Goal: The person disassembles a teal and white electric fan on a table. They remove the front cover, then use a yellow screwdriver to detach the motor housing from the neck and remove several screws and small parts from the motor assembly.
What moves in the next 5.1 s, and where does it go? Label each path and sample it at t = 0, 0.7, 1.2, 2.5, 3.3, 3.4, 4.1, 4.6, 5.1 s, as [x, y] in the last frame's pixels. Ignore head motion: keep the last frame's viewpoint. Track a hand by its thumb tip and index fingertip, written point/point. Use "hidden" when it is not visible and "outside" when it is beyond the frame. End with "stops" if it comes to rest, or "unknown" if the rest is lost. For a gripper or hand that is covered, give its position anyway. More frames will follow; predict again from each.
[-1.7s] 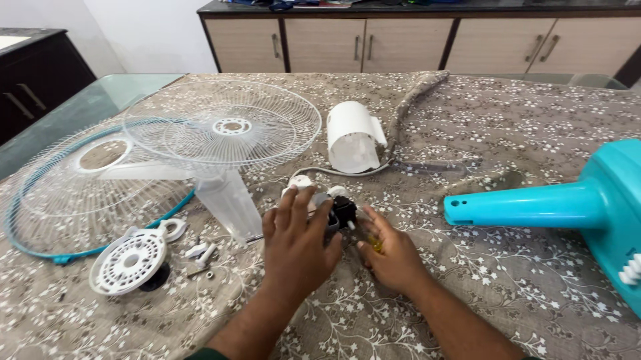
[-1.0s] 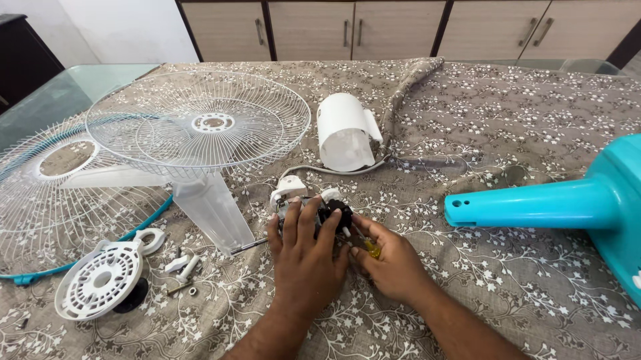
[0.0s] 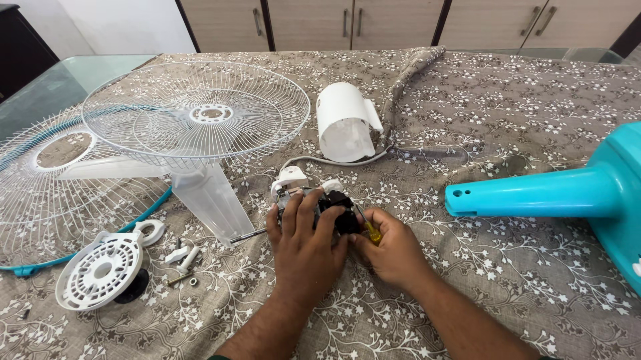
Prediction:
yellow screwdriver: [371, 231] [369, 247] [378, 249] [423, 224] stops
black plastic gearbox cover: [346, 222] [304, 259] [130, 283] [165, 281] stops
white plastic gear shaft: [342, 220] [342, 220] [342, 220] [342, 220] [341, 218] [342, 219] [338, 245] [333, 252] [318, 238]
left hand: [345, 236]/[337, 210] [305, 247]/[300, 245] [141, 280]/[132, 277] [317, 245]/[270, 204] [314, 247]/[269, 208] [315, 246]/[271, 208] [314, 250]/[269, 207] [335, 264]/[328, 242] [315, 243]/[307, 225]
right hand: [352, 239]/[353, 230] [355, 246]/[355, 227] [370, 233]/[379, 211] [367, 237]/[376, 230] [346, 220]/[344, 237] [343, 222]/[345, 237] [348, 260]/[361, 262] [338, 261]/[339, 256] [342, 240]/[343, 238]

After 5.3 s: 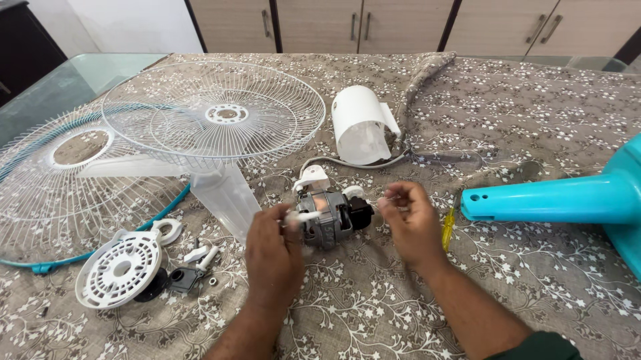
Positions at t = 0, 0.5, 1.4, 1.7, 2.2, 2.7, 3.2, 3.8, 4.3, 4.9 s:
grey metal fan motor: [327, 217] [326, 216] [328, 225] [326, 225] [326, 225] [324, 226] [328, 234] [322, 238] stops
white plastic gear shaft: [301, 217] [297, 215] [298, 212] [297, 210] [294, 210] [285, 212] [276, 213] [214, 283] [208, 296] [205, 295]
left hand: [294, 218]/[289, 210] [287, 217]/[288, 210] [314, 230]/[297, 206] [320, 229]/[292, 203] [317, 228]/[291, 206] [312, 225]/[290, 204] [291, 218]/[269, 205] [220, 298]/[204, 277] [225, 310]/[199, 283] [295, 270]/[251, 233]
right hand: [377, 205]/[383, 195] [352, 225]/[349, 194] [362, 217]/[357, 229] [359, 225]/[346, 223] [360, 230]/[352, 226] [358, 243]/[343, 223] [362, 263]/[349, 222] [359, 236]/[357, 224] [359, 238]/[356, 231] [397, 228]/[414, 217]

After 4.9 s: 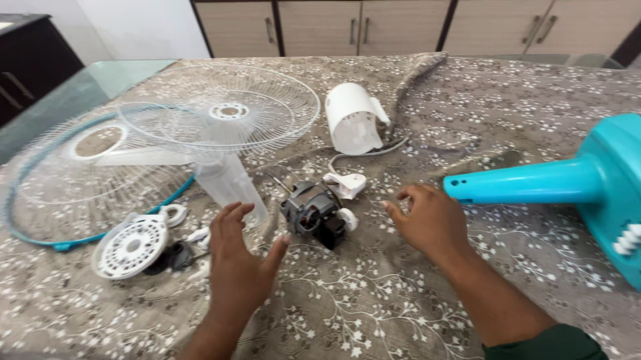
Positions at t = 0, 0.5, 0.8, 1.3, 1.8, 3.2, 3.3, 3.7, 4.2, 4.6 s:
grey metal fan motor: [314, 211] [324, 206] [315, 200] [339, 188] [336, 187] [326, 183] stops
yellow screwdriver: [430, 210] [428, 209] [424, 199] [433, 193] [432, 194] [369, 234] [368, 234] [363, 230] [361, 232] [375, 232]
white fan neck bracket with cord: [347, 185] [347, 185] [347, 185] [388, 191] [377, 191] stops
left hand: [287, 240]/[248, 206] [357, 232]/[306, 181] [343, 224]/[300, 179] [353, 220]/[333, 169] [322, 224]/[318, 160] [327, 220]/[303, 185] [328, 219]/[304, 184] [327, 221]/[305, 186] [326, 221]/[304, 184] [330, 226]/[305, 189]
right hand: [384, 208]/[401, 198] [416, 212]/[426, 201] [422, 208]/[430, 188] [431, 205]/[440, 188] [433, 209]/[442, 190] [369, 242]/[369, 228] [369, 242]/[366, 227] [371, 237]/[368, 230] [369, 237]/[366, 235] [367, 239]/[372, 230]

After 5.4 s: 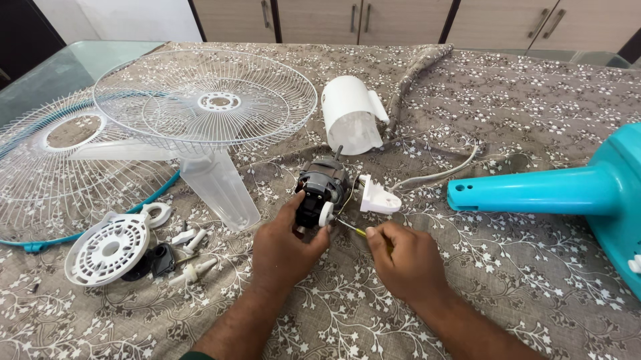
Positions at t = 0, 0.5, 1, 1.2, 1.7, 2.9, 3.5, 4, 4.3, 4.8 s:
yellow screwdriver: [362, 233] [368, 237] [359, 231] [368, 232] [368, 231] [371, 235] [369, 222] stops
left hand: [326, 229]/[300, 192] [325, 229]/[299, 192] [325, 227]/[300, 192] [325, 227]/[300, 192] [324, 228]/[300, 191] [322, 225]/[298, 191] [329, 229]/[302, 196] [335, 234]/[304, 208] stops
right hand: [369, 233]/[373, 241] [354, 244]/[370, 229] [367, 233]/[370, 227] [364, 237]/[379, 224] [379, 243]/[371, 227] [363, 247]/[374, 224] [372, 228]/[367, 214] [348, 220]/[343, 234] [348, 222]/[345, 229] [343, 226]/[347, 225]

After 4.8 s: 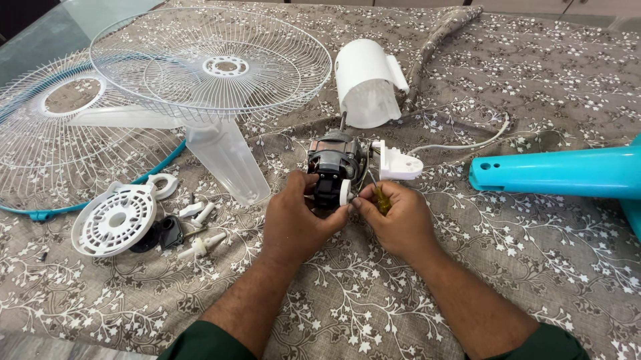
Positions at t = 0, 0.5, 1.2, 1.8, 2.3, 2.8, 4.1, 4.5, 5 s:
grey metal fan motor: [332, 166] [331, 165] [338, 168] [344, 171] stops
yellow screwdriver: [380, 196] [373, 194] [378, 201] [401, 208] [394, 228] [389, 224] [406, 211] [406, 212] [407, 206]
white fan neck bracket with cord: [398, 164] [398, 164] [398, 164] [398, 164] [398, 164] [398, 164] [398, 164] [398, 164] [399, 188]
left hand: [348, 209]/[313, 181] [346, 208]/[313, 179] [345, 216]/[318, 186] [349, 214]/[318, 181] [374, 235]/[377, 225] [361, 235]/[353, 230] [338, 215]/[329, 215] [279, 214]/[276, 205] [364, 220]/[310, 153]
right hand: [357, 202]/[360, 201] [366, 201]/[371, 201] [371, 210]/[375, 197] [388, 217]/[386, 211] [380, 233]/[377, 220] [386, 224]/[379, 203] [390, 210]/[403, 202] [390, 215]/[403, 199] [384, 215]/[412, 174]

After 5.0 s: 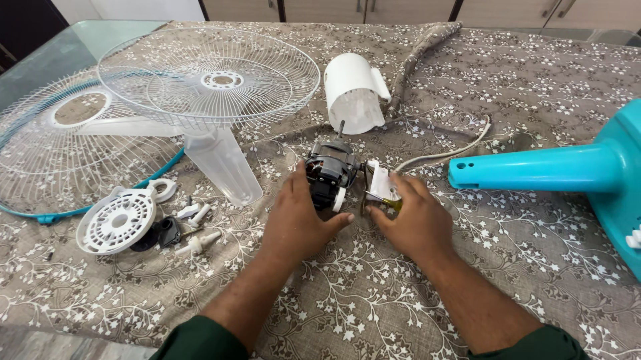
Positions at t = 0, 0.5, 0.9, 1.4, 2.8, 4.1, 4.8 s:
grey metal fan motor: [330, 171] [320, 161] [325, 163] [327, 163] [340, 180] [376, 209] [369, 204]
yellow screwdriver: [392, 203] [373, 242] [377, 226] [396, 190] [282, 171] [305, 193] [345, 200]
white fan neck bracket with cord: [380, 184] [344, 209] [353, 206] [327, 182] stops
left hand: [350, 216]/[298, 154] [303, 188]/[280, 151] [312, 194]/[294, 162] [353, 208]/[339, 194] [305, 167]/[303, 184] [302, 176]/[313, 174] [342, 195]/[339, 199]
right hand: [370, 212]/[396, 173] [348, 244]/[348, 211] [356, 233]/[367, 206] [385, 195]/[384, 185] [340, 208]/[375, 175] [411, 226]/[382, 180] [350, 219]/[362, 204]

